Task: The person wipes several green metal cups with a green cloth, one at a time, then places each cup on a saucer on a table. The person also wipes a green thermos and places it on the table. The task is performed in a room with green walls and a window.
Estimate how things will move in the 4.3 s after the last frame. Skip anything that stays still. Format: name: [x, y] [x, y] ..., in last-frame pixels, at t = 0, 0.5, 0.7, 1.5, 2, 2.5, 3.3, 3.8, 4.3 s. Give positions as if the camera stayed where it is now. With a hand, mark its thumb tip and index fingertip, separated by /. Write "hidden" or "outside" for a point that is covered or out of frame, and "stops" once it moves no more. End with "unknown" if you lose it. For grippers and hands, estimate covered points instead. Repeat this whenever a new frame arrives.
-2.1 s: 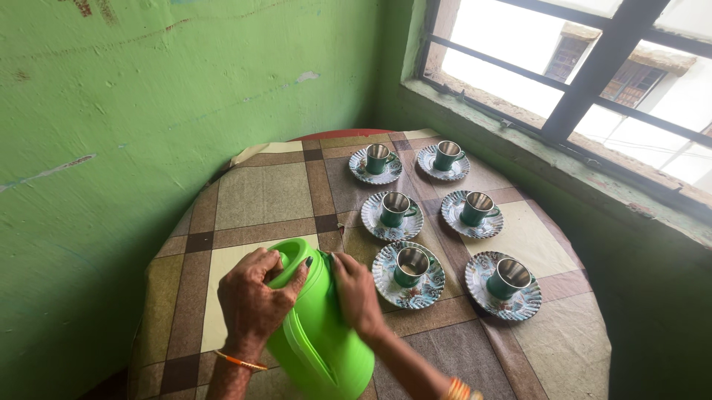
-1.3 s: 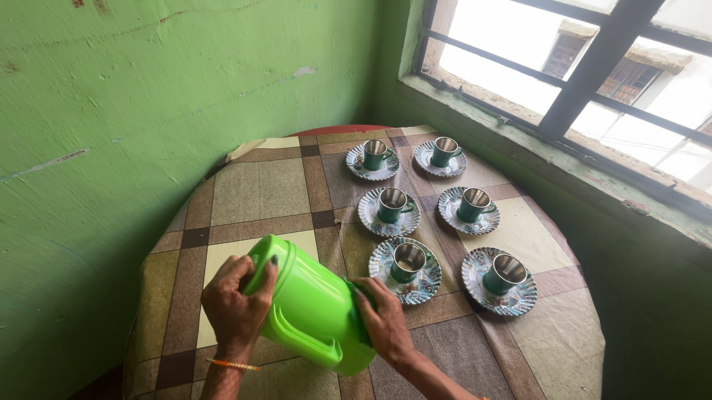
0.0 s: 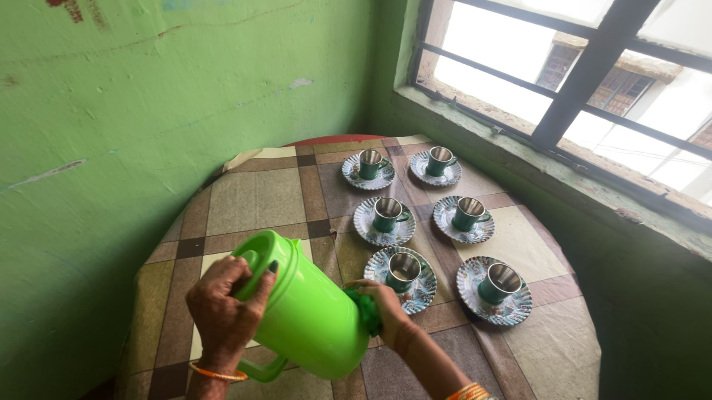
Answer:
green thermos jug: [303, 309] [271, 292] [291, 299] [290, 301] [295, 300] [304, 300] stops
green cloth: [366, 311] [371, 313] [321, 259] [306, 260] [307, 253] [308, 245] [298, 297] [308, 267] [316, 241]
left hand: [264, 269]/[256, 277] [292, 262]/[274, 260] [325, 288]/[299, 270] [313, 307]/[251, 253] [315, 307]/[257, 252] [324, 314]/[269, 252] [331, 319]/[276, 251] [329, 316]/[273, 249] [330, 315]/[268, 245]
right hand: [361, 290]/[347, 284] [358, 291]/[354, 288] [329, 256]/[317, 218] [315, 277]/[310, 265] [293, 282]/[287, 281] [306, 244]/[305, 245] [294, 280]/[282, 281] [303, 311]/[278, 299] [322, 244]/[311, 234]

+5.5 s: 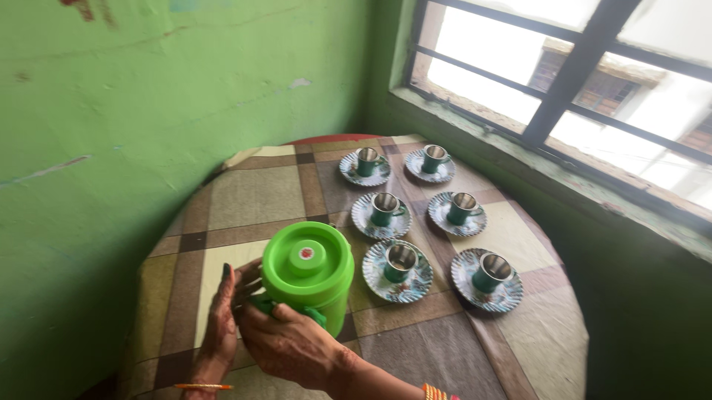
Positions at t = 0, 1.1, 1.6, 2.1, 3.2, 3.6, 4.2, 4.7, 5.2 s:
green thermos jug: [310, 283] [313, 289] [315, 291] [315, 291] [314, 199] [310, 164] [308, 160] [312, 158] [314, 159]
green cloth: [289, 311] [411, 323] [452, 348] [439, 364] stops
left hand: [223, 267]/[265, 260] [282, 262]/[267, 239] [321, 285]/[300, 250] [265, 260]/[243, 243] [287, 187]/[275, 190] [296, 158]/[280, 166] [289, 142]/[275, 152] [304, 139]/[280, 158] [303, 143]/[295, 167]
right hand: [267, 349]/[248, 330] [385, 346]/[374, 354] [417, 376]/[409, 368] [355, 252]/[356, 243] [338, 176]/[344, 160] [336, 149]/[336, 146] [334, 166]/[343, 140] [353, 159]/[351, 143] [341, 190]/[345, 153]

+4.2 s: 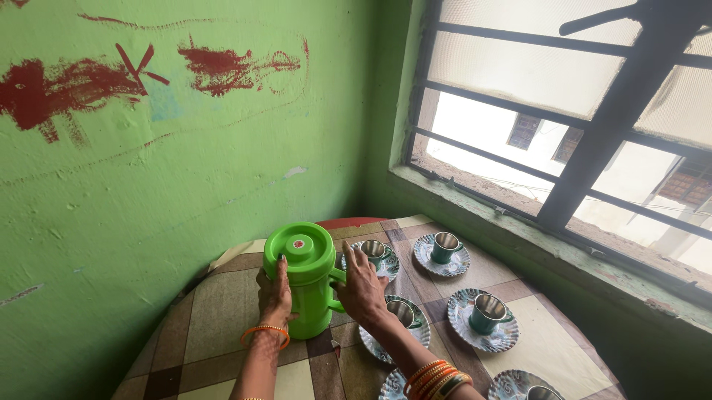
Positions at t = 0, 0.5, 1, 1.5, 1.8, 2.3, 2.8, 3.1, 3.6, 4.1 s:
left hand: [282, 261]/[266, 266] [299, 256]/[272, 275] [298, 258]/[289, 280] outside/[331, 376] outside outside outside outside outside outside
right hand: [334, 285]/[344, 252] [355, 270]/[353, 250] [344, 315]/[346, 267] outside/[398, 355] outside outside outside outside outside outside

